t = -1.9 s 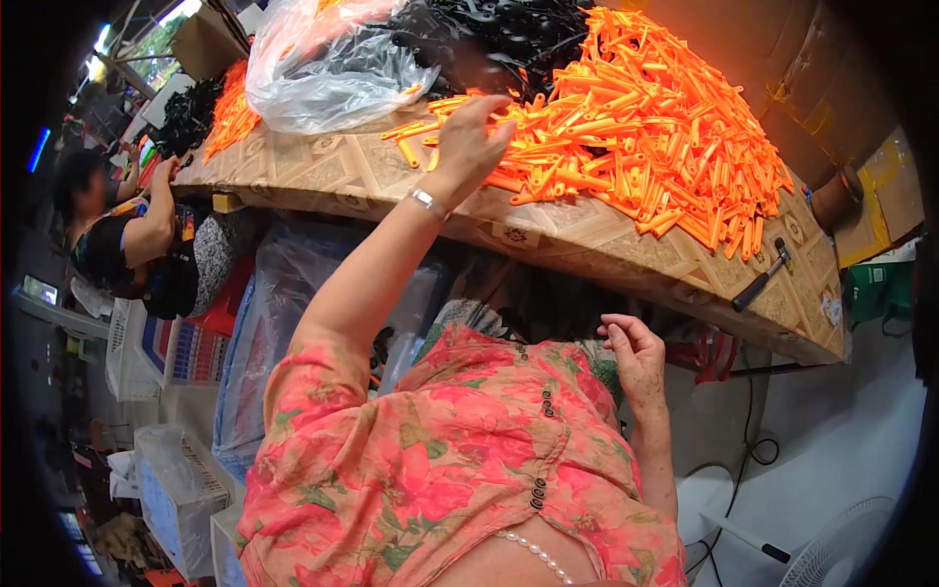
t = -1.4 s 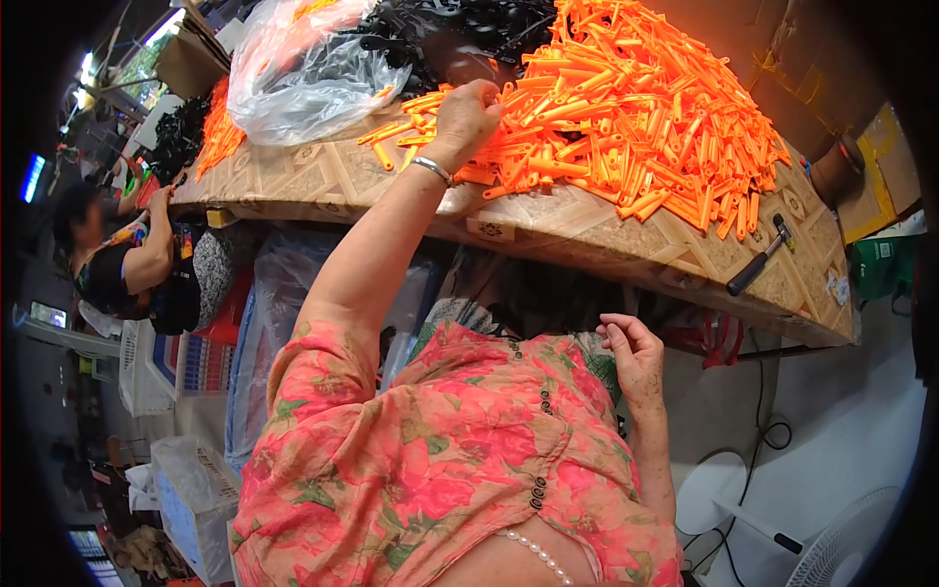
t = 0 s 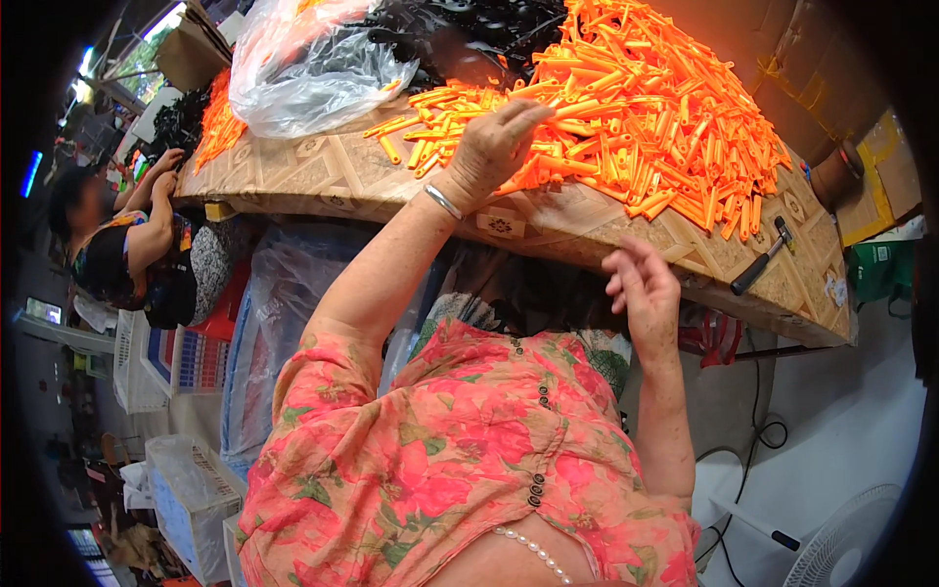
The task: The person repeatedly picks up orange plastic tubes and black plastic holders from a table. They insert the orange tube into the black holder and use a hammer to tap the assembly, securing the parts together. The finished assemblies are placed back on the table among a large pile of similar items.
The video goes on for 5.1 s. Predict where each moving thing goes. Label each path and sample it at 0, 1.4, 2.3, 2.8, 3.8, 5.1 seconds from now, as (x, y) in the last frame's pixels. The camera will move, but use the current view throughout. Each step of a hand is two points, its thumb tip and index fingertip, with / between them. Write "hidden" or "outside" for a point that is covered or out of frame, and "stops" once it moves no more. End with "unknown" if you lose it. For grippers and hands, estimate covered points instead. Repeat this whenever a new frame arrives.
black plastic pasta server head: hidden hidden (503, 126) (535, 190) (541, 220) (550, 234)
orange plastic handle half: hidden (611, 225) (608, 232) (628, 237) (603, 260) (632, 279)
left hand: (534, 124)/(551, 111) (478, 68)/(480, 63) (515, 137)/(536, 138) (556, 204)/(572, 199) (575, 234)/(583, 229) (597, 270)/(604, 251)
right hand: (621, 259)/(620, 236) (617, 235)/(629, 231) (615, 239)/(623, 229) (633, 247)/(641, 244) (611, 267)/(607, 246) (621, 271)/(625, 261)

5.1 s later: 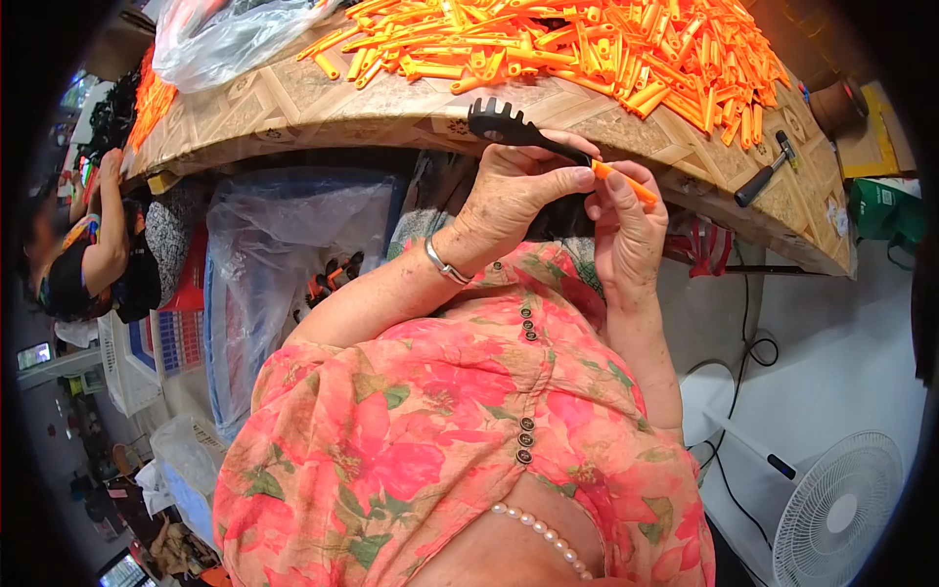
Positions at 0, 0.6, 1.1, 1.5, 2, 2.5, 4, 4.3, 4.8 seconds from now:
small hammer with black grip: (764, 172) (764, 172) (764, 172) (764, 172) (769, 177) (685, 160) (601, 161) (599, 164) (611, 159)
black plastic pasta server head: (522, 132) (534, 153) (572, 197) (523, 235) (531, 206) (542, 185) stops
orange plastic handle half: (625, 182) (651, 188) (625, 183) (575, 150) (563, 124) (567, 107) (556, 117) (557, 112) (559, 106)
left hand: (583, 172)/(591, 150) (599, 192)/(617, 163) (589, 207)/(580, 224) (560, 177)/(559, 214) (554, 150)/(561, 186) (559, 131)/(568, 168) (553, 140)/(569, 158) stops
right hand: (612, 173)/(615, 161) (640, 185)/(642, 178) (609, 180)/(607, 179) (559, 157)/(578, 120) (753, 168)/(782, 162) (685, 215)/(690, 171) (626, 215)/(617, 157) (623, 215)/(615, 161) (620, 221)/(613, 162)

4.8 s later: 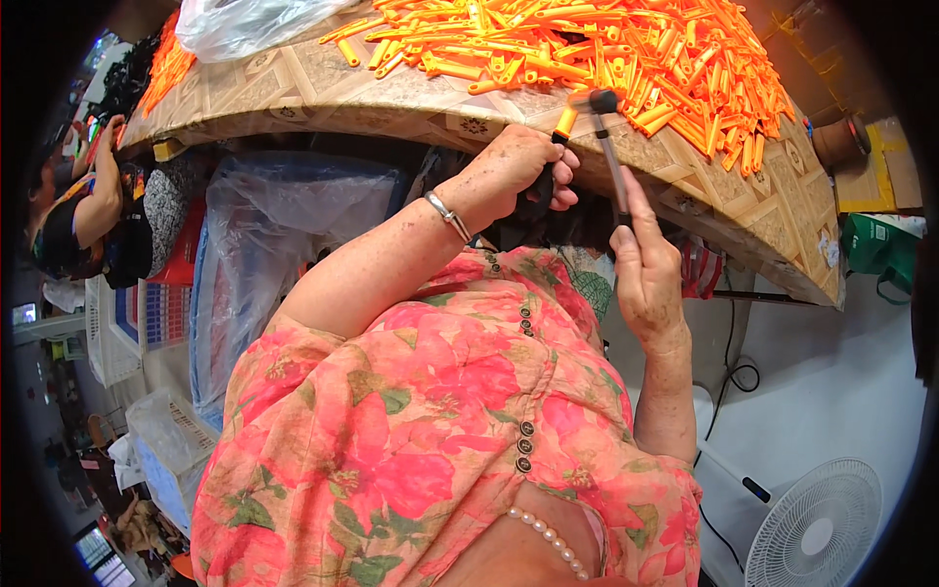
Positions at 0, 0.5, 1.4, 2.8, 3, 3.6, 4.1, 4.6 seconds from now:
small hammer with black grip: (615, 170) (602, 180) (751, 192) (760, 207) stops
black plastic pasta server head: (543, 185) (545, 182) (545, 201) (535, 204) (533, 198) (531, 201) (544, 205) (534, 213)
orange plastic handle half: (569, 116) (569, 112) (584, 120) (609, 140) (583, 119) (577, 123) (600, 136) (602, 140)
orange plastic handle half: hidden hidden hidden hidden hidden (651, 129) (612, 166) (648, 151)
left hand: (561, 146)/(574, 164) (563, 146)/(574, 164) (572, 159)/(587, 178) (570, 169)/(591, 168) (559, 154)/(577, 143) (555, 159)/(574, 148) (584, 166)/(594, 168) (574, 182)/(588, 174)
right hand: (617, 230)/(616, 174) (618, 236)/(619, 182) (722, 212)/(747, 188) (651, 150)/(650, 136) (647, 128)/(664, 110) (657, 117)/(660, 112) (617, 161)/(614, 154) (647, 175)/(639, 141)

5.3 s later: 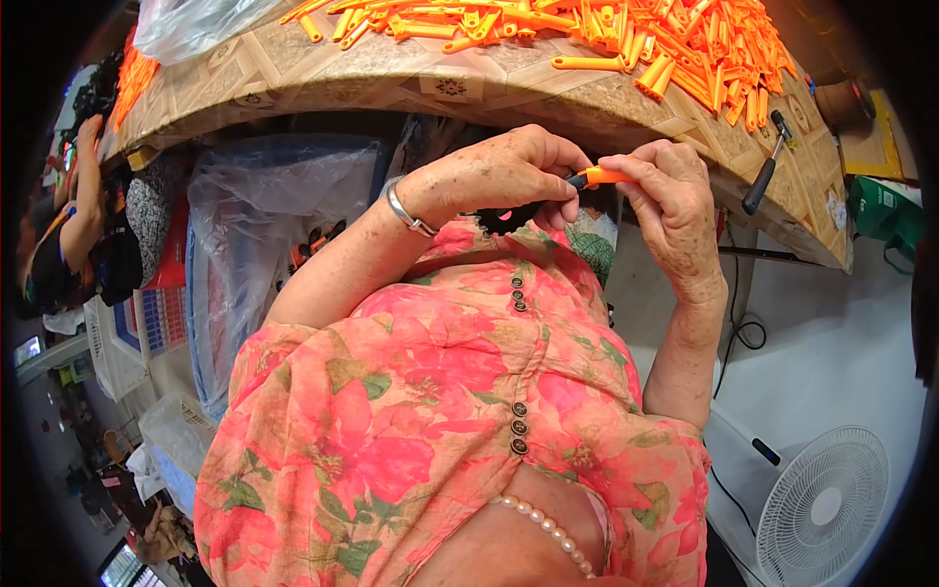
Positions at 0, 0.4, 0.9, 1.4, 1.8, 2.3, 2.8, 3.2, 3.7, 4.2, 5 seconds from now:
small hammer with black grip: (767, 164) (767, 164) (767, 164) (767, 164) (767, 164) (767, 164) (767, 164) (782, 161) (614, 124) (622, 109) (608, 126)
black plastic pasta server head: (521, 214) (515, 221) hidden hidden hidden (493, 199) (499, 157) (510, 145) stops
orange plastic handle half: (607, 178) (601, 190) (597, 198) (598, 202) (592, 199) (583, 176) (555, 81) (557, 67) (557, 68) (554, 64) (550, 65)
orange plastic handle half: (607, 175) (601, 187) (597, 195) (599, 200) (593, 196) (583, 174) (555, 81) (557, 67) (557, 68) (554, 64) (550, 65)
left hand: (576, 193)/(588, 196) (576, 198)/(586, 201) (577, 199)/(577, 196) (565, 199)/(571, 189) (568, 199)/(572, 179) (532, 181)/(562, 197) (527, 128)/(551, 120) (533, 114)/(551, 110) (534, 117)/(552, 112) (533, 114)/(551, 112) (534, 106)/(552, 108)
right hand: (623, 184)/(613, 160) (615, 197)/(603, 172) (607, 204)/(602, 171) (600, 209)/(595, 197) (606, 204)/(601, 196) (605, 179)/(593, 156) (669, 108)/(679, 76) (771, 175)/(784, 160) (627, 180)/(628, 119) (625, 177)/(624, 114) (617, 187)/(620, 122)

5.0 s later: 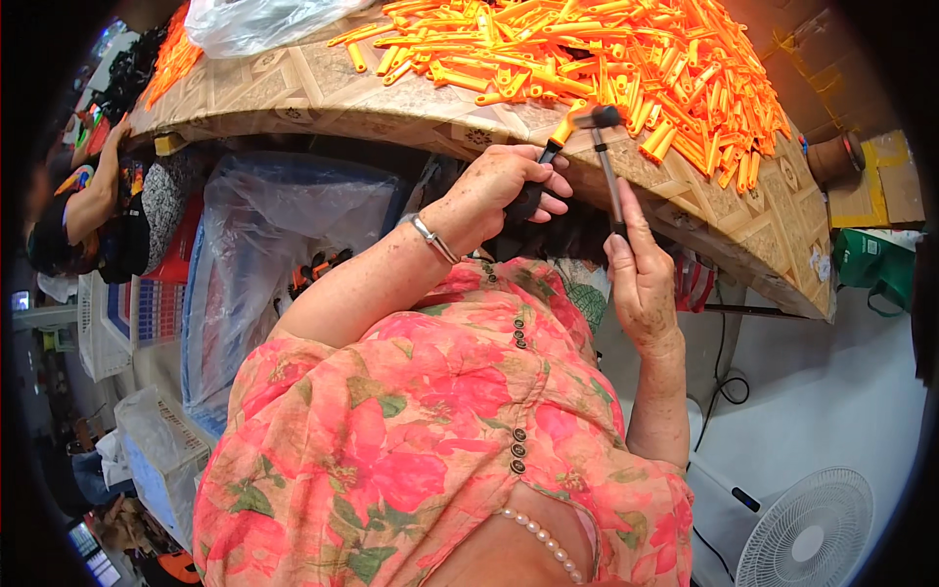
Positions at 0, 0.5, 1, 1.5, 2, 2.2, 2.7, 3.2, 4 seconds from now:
small hammer with black grip: (612, 186) (593, 184) (585, 195) (620, 181) (597, 180) (605, 174) (588, 176) (601, 174) (712, 203)
black plastic pasta server head: (528, 195) (530, 194) (530, 194) (530, 192) (530, 191) (530, 192) (529, 192) (523, 206) (558, 171)
orange plastic handle half: (566, 126) (564, 123) (563, 118) (562, 117) (558, 115) (557, 117) (555, 123) (557, 131) (604, 137)
orange plastic handle half: (566, 126) (564, 123) (563, 118) (562, 117) (558, 115) (557, 117) (555, 123) (557, 131) (604, 137)
left hand: (548, 163)/(563, 166) (548, 162)/(562, 164) (548, 161)/(562, 162) (548, 160)/(562, 163) (545, 157)/(561, 161) (544, 158)/(562, 162) (546, 161)/(564, 164) (539, 170)/(552, 163) (562, 179)/(576, 160)
right hand: (614, 241)/(622, 184) (611, 230)/(612, 172) (602, 243)/(598, 188) (613, 238)/(620, 182) (609, 226)/(610, 172) (608, 225)/(611, 169) (606, 226)/(604, 169) (612, 230)/(612, 173) (691, 213)/(698, 188)

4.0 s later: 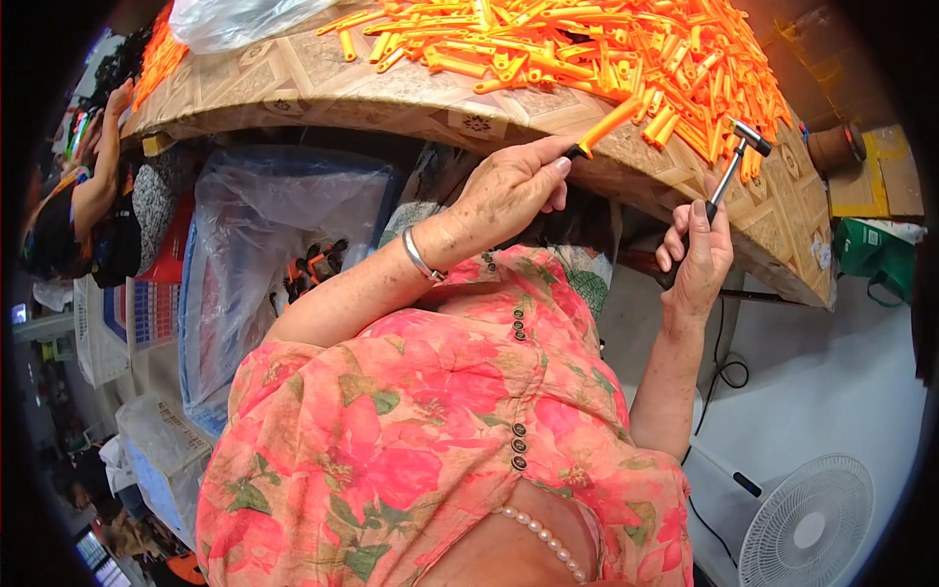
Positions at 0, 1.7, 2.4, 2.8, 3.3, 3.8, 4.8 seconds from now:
small hammer with black grip: (719, 194) (776, 211) stops
black plastic pasta server head: hidden hidden outside (589, 169) (549, 157) (570, 174) (560, 219)
orange plastic handle half: hidden hidden hidden (660, 127) (660, 127) (660, 127) (621, 190)
left hand: (566, 167)/(580, 147) outside outside (537, 91)/(556, 88) (554, 140)/(572, 128) (578, 167)/(587, 135) (588, 180)/(611, 207)
right hand: (697, 204)/(703, 177) (737, 197)/(769, 193) (739, 200)/(768, 196) (638, 190)/(663, 157) (645, 155)/(661, 134) (643, 156)/(649, 151) (627, 197)/(623, 187)

